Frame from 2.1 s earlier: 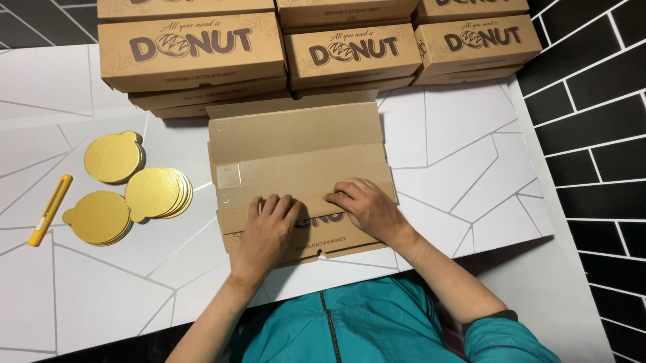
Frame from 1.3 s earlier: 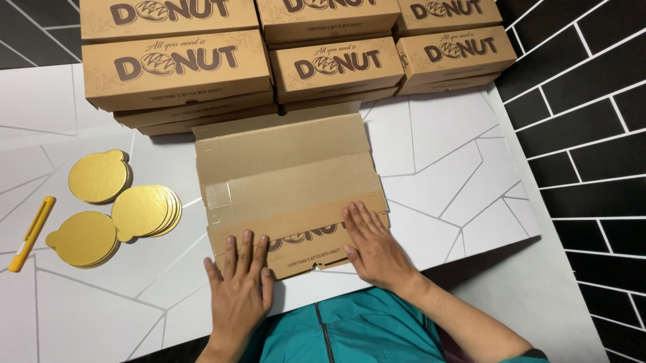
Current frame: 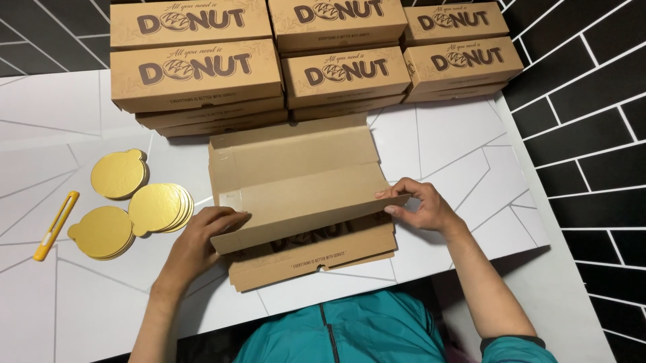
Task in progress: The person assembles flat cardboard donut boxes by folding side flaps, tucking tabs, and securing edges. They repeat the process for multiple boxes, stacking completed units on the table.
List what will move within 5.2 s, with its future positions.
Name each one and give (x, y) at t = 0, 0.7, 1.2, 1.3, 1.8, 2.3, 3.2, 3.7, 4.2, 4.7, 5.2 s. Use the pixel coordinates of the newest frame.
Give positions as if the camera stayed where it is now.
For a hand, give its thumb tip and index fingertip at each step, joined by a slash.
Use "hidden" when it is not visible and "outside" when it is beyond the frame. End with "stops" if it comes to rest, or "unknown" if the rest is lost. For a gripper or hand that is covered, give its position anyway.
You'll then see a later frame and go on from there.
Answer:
flat brown cardboard donut box blank: (298, 182) (296, 181) (297, 174) (295, 172) (293, 172) (294, 165) (293, 169) (294, 169) (294, 169) (294, 171) (295, 181)
left hand: (231, 245)/(245, 215) (226, 237)/(228, 233) (235, 205)/(226, 203) (234, 199)/(216, 188) (248, 212)/(260, 188) (283, 233)/(285, 195) (251, 236)/(244, 205) (273, 229)/(262, 198) (250, 232)/(241, 205) (233, 211)/(207, 190) (217, 238)/(221, 224)
right hand: (384, 211)/(393, 204) (375, 215)/(371, 190) (363, 174)/(371, 173) (360, 171)/(372, 166) (358, 178)/(348, 167) (289, 235)/(283, 197) (370, 208)/(372, 173) (339, 211)/(342, 175) (347, 206)/(342, 180) (371, 170)/(377, 150) (387, 198)/(382, 184)

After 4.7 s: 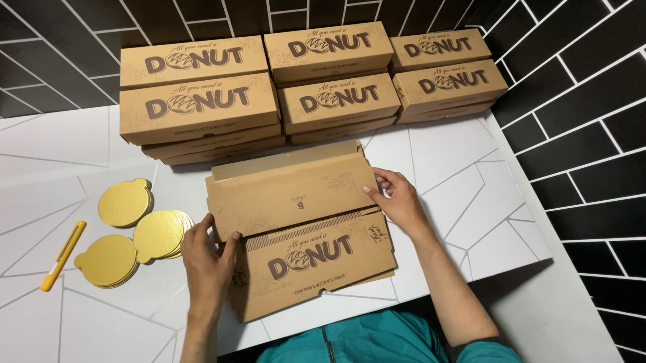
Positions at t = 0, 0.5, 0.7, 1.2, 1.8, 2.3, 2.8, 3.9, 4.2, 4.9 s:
flat brown cardboard donut box blank: (293, 194) (294, 204) (298, 209) (302, 218) (306, 218) (300, 220) stops
left hand: (234, 235)/(209, 215) (218, 263)/(222, 248) (214, 282)/(231, 261) (230, 253)/(245, 243) (335, 188)/(331, 163) (335, 176)/(323, 150) (333, 177)/(328, 151) (339, 188)/(331, 161) (339, 185)/(331, 160) (333, 184)/(331, 166)
right hand: (367, 190)/(372, 171) (384, 217)/(378, 203) (383, 229)/(372, 221) (382, 189)/(372, 180) (352, 150)/(353, 145) (344, 164)/(331, 145) (340, 167)/(336, 145) (361, 175)/(362, 158) (365, 173)/(363, 159) (341, 180)/(331, 166)

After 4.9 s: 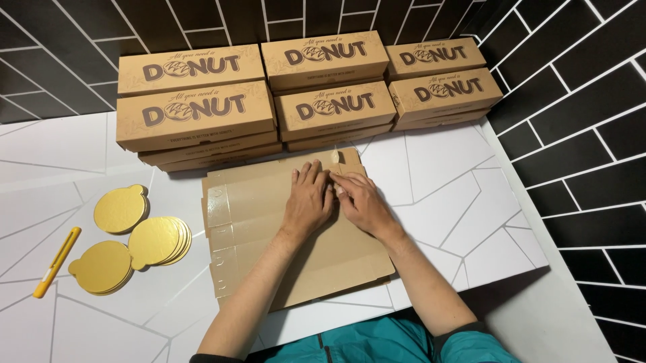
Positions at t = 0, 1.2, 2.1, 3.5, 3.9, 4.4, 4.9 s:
left hand: (330, 191)/(328, 173) (338, 207)/(324, 167) (344, 222)/(337, 194) (336, 226)/(334, 193) (334, 225)/(353, 212) (349, 239)/(347, 209) (347, 236)/(345, 206)
right hand: (338, 188)/(328, 173) (373, 218)/(372, 195) (357, 223)/(363, 191) (363, 236)/(359, 205) (381, 232)/(377, 211) (384, 229)/(377, 210) (376, 237)/(370, 213)

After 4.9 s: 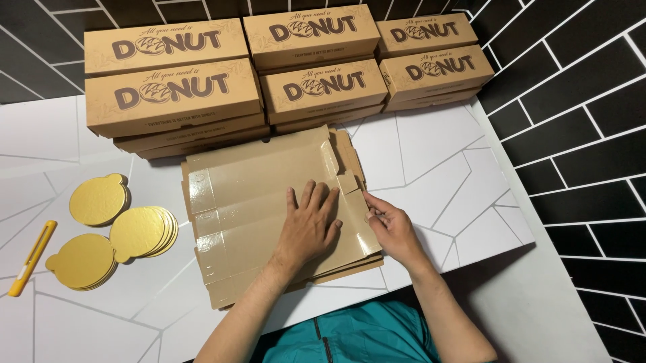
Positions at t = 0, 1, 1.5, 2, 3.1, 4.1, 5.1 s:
left hand: (340, 221)/(337, 190) (336, 220)/(335, 202) (336, 219)/(336, 201) (334, 226)/(334, 192) (350, 240)/(334, 205) (348, 240)/(337, 206) (297, 204)/(293, 188)
right hand: (369, 221)/(362, 197) (343, 222)/(341, 198) (357, 255)/(351, 228) (378, 245)/(366, 223) (361, 265)/(344, 242) (369, 271)/(365, 260) (360, 234)/(375, 193)

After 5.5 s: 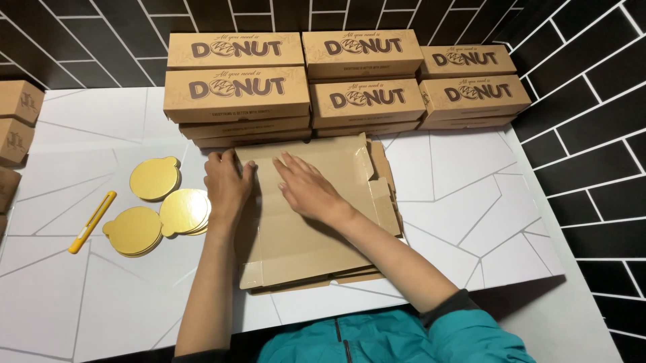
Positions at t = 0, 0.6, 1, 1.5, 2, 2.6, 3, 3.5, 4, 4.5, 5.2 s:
flat brown cardboard donut box blank: (306, 207) (308, 208) (308, 207) (309, 208) (309, 208) (315, 215) (316, 221) stops
left hand: (251, 167)/(232, 155) (264, 179)/(258, 157) (255, 177)/(253, 151) (255, 189)/(253, 165) (258, 188)/(227, 164) (263, 197)/(235, 176) (264, 204)/(237, 181) (261, 206)/(245, 175) (279, 214)/(273, 189) (269, 208)/(262, 184) (262, 227)/(246, 209)
right hand: (281, 186)/(274, 162) (266, 174)/(263, 145) (267, 173)/(261, 151) (268, 173)/(262, 152) (269, 175)/(275, 149) (271, 185)/(278, 155) (272, 190)/(275, 164) (275, 204)/(269, 183) (285, 212)/(273, 183) (284, 213)/(272, 182) (283, 212)/(277, 170)

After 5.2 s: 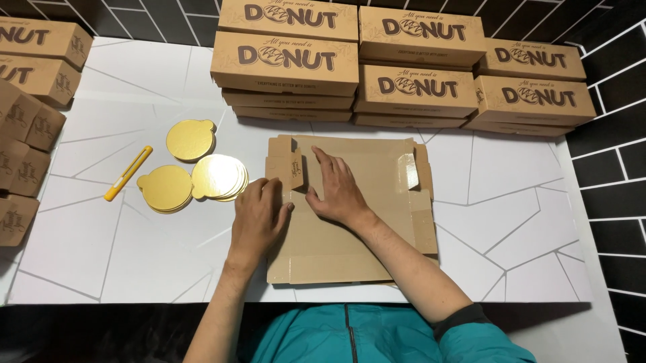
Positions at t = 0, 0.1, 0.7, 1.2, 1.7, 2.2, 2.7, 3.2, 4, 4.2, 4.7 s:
left hand: (291, 203)/(277, 183) (291, 206)/(269, 189) (294, 216)/(270, 201) (297, 216)/(275, 194) (294, 232)/(301, 207) (300, 225)/(296, 191) (296, 250)/(295, 215) (293, 240)/(264, 222) (299, 245)/(279, 214) (311, 258)/(282, 225) (326, 263)/(312, 231)
right hand: (313, 191)/(313, 148) (310, 187)/(306, 159) (310, 196)/(286, 178) (308, 221)/(299, 203) (311, 219)/(303, 195) (314, 220)/(302, 200) (314, 222)/(300, 200) (311, 221)/(308, 205) (313, 240)/(301, 217) (313, 240)/(301, 218) (324, 234)/(307, 215)

